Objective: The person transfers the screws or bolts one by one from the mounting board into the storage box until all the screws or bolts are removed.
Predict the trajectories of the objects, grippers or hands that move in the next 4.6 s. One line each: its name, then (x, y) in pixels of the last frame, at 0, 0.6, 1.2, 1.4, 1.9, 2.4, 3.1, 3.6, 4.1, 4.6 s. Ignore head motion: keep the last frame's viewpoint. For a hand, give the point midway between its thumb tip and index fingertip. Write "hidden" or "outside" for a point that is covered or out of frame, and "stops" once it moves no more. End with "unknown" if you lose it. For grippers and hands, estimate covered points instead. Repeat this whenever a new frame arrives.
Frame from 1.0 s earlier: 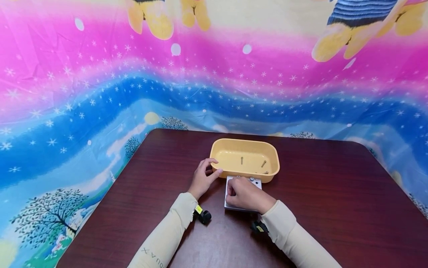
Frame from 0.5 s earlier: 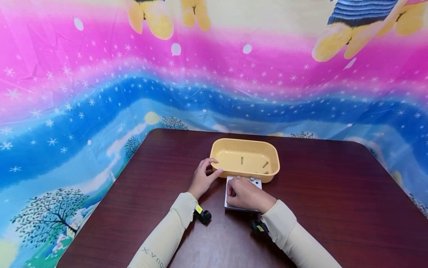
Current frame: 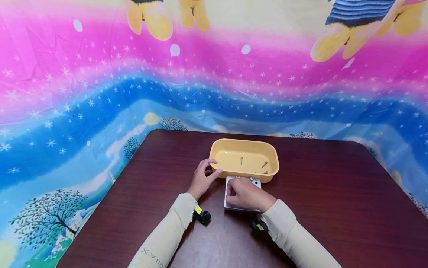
small metal screw: hidden hidden (229, 191) (229, 193) (228, 194) (227, 194) (240, 174) (250, 168) stops
right hand: (231, 197) (231, 195) (229, 196) (230, 197) (231, 197) (229, 192) (242, 171) (252, 164) stops

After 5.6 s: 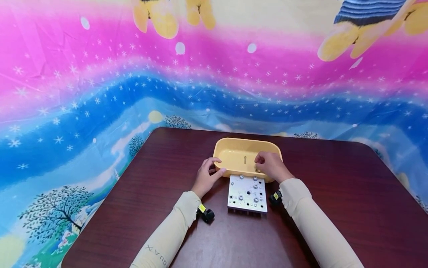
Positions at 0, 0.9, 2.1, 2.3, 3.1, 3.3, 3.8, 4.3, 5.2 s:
right hand: (258, 164) (258, 163) (258, 159) (257, 159) (246, 168) (243, 172) (235, 180) (233, 185) (234, 184)

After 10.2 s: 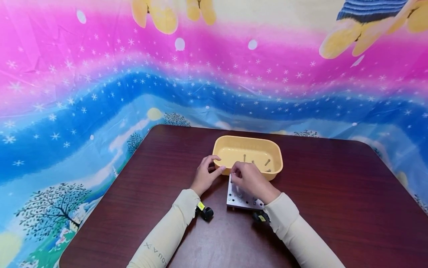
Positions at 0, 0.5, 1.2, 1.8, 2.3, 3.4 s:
small metal screw: (232, 176) (241, 169) (252, 160) (255, 159) (258, 158) hidden
right hand: (235, 175) (243, 168) (256, 160) (258, 159) (261, 155) (260, 159)

